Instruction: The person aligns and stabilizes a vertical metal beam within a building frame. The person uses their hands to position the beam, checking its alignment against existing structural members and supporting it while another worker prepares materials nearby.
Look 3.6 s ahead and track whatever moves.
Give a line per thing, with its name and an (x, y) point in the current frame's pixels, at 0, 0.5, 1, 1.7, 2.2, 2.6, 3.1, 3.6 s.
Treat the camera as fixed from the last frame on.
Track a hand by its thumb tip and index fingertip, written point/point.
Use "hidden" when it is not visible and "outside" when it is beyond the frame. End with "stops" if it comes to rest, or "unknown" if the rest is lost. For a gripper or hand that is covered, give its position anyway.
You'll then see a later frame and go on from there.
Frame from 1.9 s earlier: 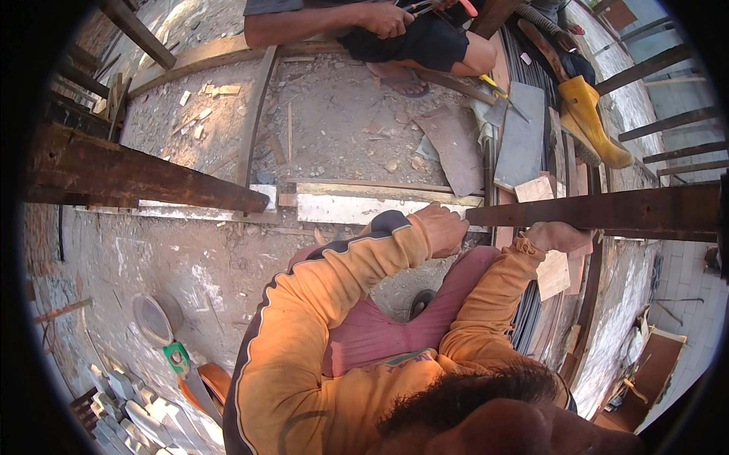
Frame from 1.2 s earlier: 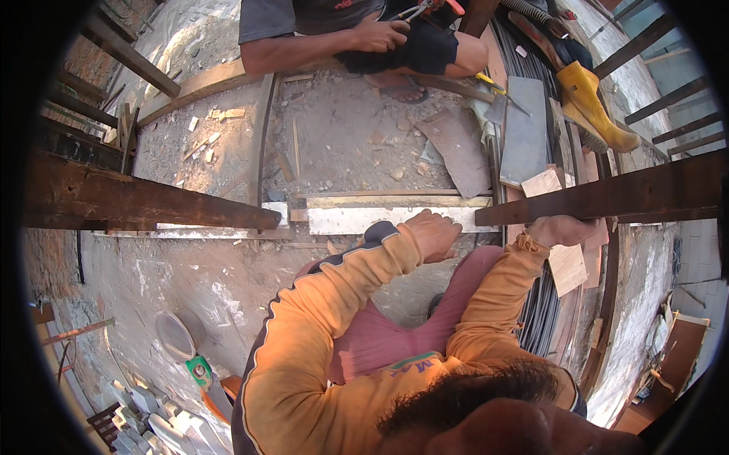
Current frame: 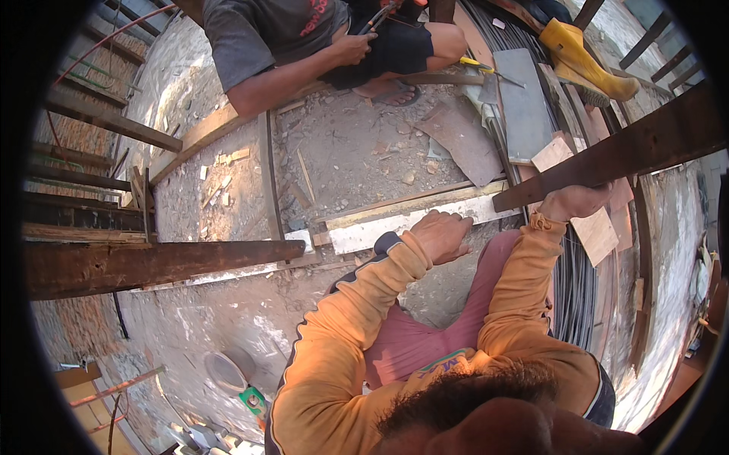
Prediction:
right hand: (571, 141)/(591, 152) (580, 150)/(600, 165) (580, 147)/(602, 161) (584, 154)/(601, 162) (584, 158)/(601, 165) (591, 159)/(600, 160) (581, 149)/(601, 160) (582, 151)/(601, 160)

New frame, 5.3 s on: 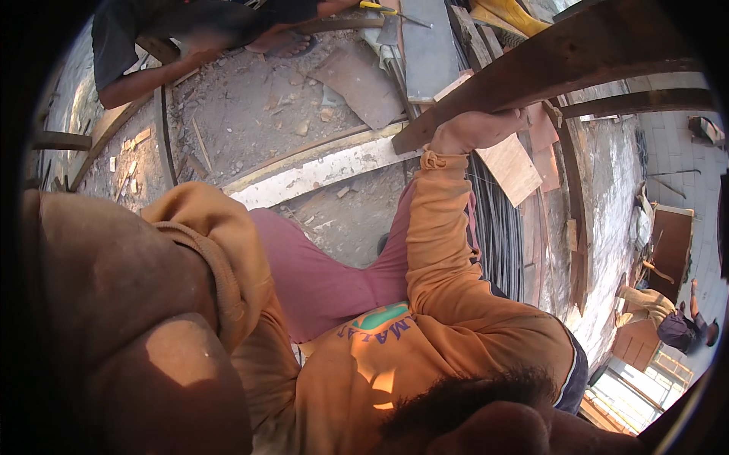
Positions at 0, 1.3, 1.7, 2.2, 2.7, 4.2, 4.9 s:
long dark brown beam: (530, 71) outside outside outside outside (550, 14) (550, 20)
right hand: (489, 82)/(511, 90) (497, 107)/(503, 93) (492, 103)/(502, 94) (493, 107)/(504, 96) (496, 110)/(507, 98) (502, 111)/(511, 97) (504, 110)/(511, 96)

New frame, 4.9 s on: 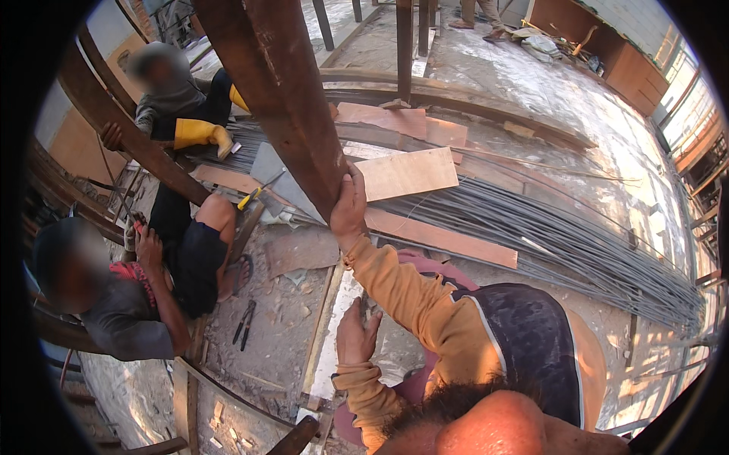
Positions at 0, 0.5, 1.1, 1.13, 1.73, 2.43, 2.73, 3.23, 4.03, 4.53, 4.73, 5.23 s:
long dark brown beam: (290, 102) (285, 105) (275, 106) (275, 106) (320, 122) (332, 113) (336, 125) (331, 137) (329, 140) (333, 136) (338, 131) (339, 130)
left hand: (378, 314)/(356, 299) (392, 327)/(385, 333) (406, 328)/(410, 319) (406, 328)/(411, 318) (418, 324)/(419, 312) (405, 309)/(399, 306) (402, 310)/(395, 308) (394, 309)/(388, 309) stops
right hand: (348, 177)/(342, 162) (346, 177)/(342, 163) (347, 178)/(344, 164) (347, 178)/(343, 164) (353, 175)/(347, 162) (315, 181)/(337, 165) (315, 183)/(338, 166) (302, 190)/(324, 168) (306, 189)/(324, 170) (311, 184)/(327, 169) (322, 179)/(336, 165) (323, 176)/(336, 164)

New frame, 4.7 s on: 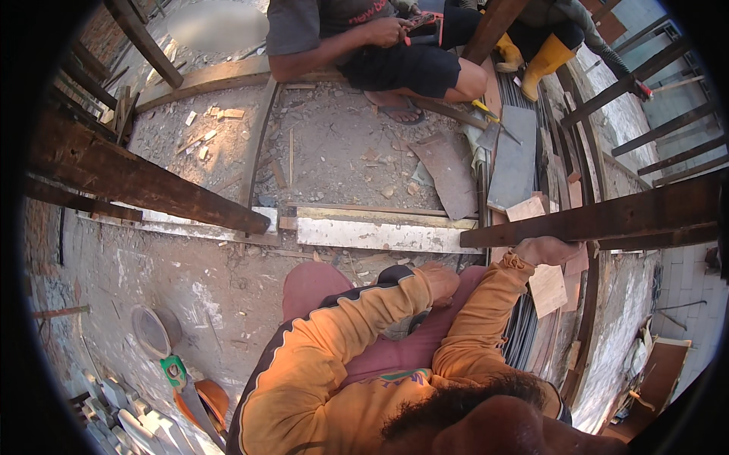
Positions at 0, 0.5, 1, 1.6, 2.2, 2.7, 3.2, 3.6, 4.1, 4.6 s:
long dark brown beam: (598, 220) (599, 221) (601, 221) (597, 220) (575, 228) (579, 228) (587, 223) (580, 219) stops
right hand: (556, 208)/(566, 219) (559, 210)/(567, 219) (563, 212)/(570, 219) (564, 208)/(575, 224) (566, 208)/(568, 219) (572, 218)/(575, 228) (555, 200)/(568, 221) (561, 216)/(576, 230) (573, 225)/(577, 227) (572, 243)/(576, 230)

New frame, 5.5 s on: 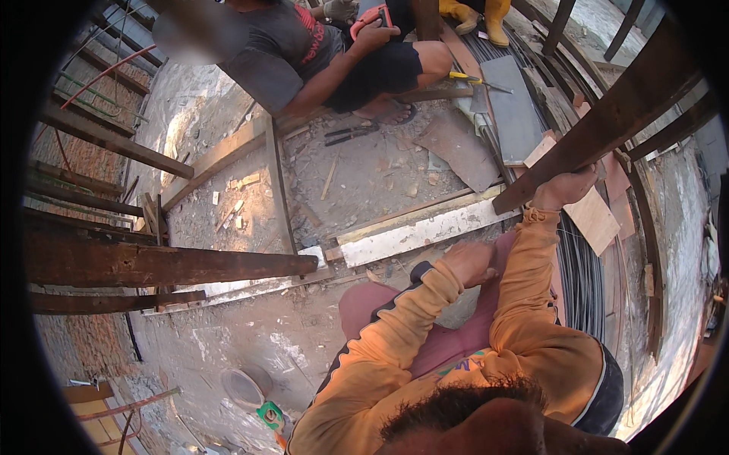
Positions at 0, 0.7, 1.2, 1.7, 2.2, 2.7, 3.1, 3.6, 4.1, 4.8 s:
long dark brown beam: (598, 131) (625, 127) (640, 124) (647, 95) (638, 92) (642, 92) (623, 110) (597, 113) (535, 32) (579, 74)
left hand: (492, 273)/(484, 258) (498, 261)/(489, 246) (494, 263)/(492, 238) (486, 255)/(484, 228) (482, 253)/(481, 223) (488, 240)/(488, 212) (503, 235)/(501, 207) (501, 170)/(494, 148) (593, 142)/(549, 78) (613, 130)/(583, 90)
right hand: (579, 155)/(583, 147) (569, 140)/(588, 143) (576, 146)/(589, 149) (588, 159)/(586, 149) (597, 159)/(588, 148) (620, 148)/(598, 128) (622, 152)/(599, 130) (610, 149)/(584, 128) (592, 144)/(563, 127) (585, 144)/(562, 129)

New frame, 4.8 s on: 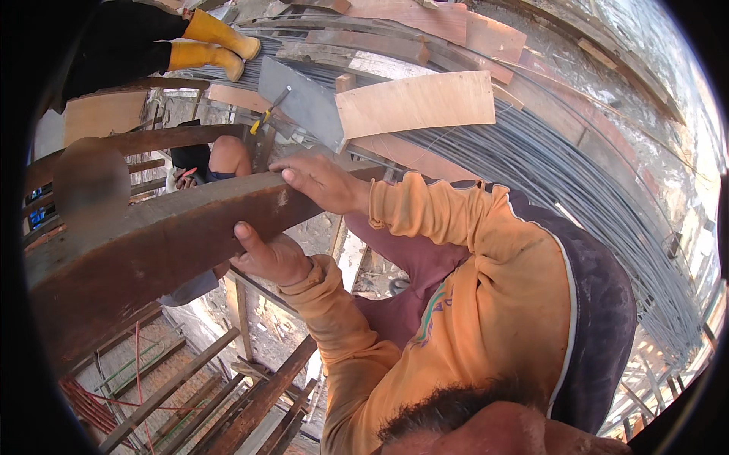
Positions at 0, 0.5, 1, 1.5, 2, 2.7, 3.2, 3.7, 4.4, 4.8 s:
long dark brown beam: (194, 233) (201, 231) (200, 225) (197, 220) (180, 217) (161, 206) (152, 191) (204, 76) (303, 70) (287, 83)
pale rectangular plywood board: (416, 104) (416, 104) (413, 104) (416, 103) (409, 112) (376, 67) (359, 119) stops
left hand: (238, 226)/(215, 200) (239, 224)/(212, 196) (246, 227)/(218, 181) (246, 228)/(230, 173) (253, 221)/(214, 201) (257, 220)/(217, 205) (266, 211)/(222, 195) (272, 231)/(229, 192) (333, 166)/(341, 157) (326, 172)/(338, 166)
right hand: (287, 173)/(277, 169) (294, 147)/(278, 162) (423, 121)/(417, 132) (435, 114)/(429, 120) (423, 119)/(418, 120) (392, 75)/(388, 76) (380, 97)/(378, 97) (311, 123)/(288, 106) (302, 116)/(279, 93) (295, 120)/(275, 88)

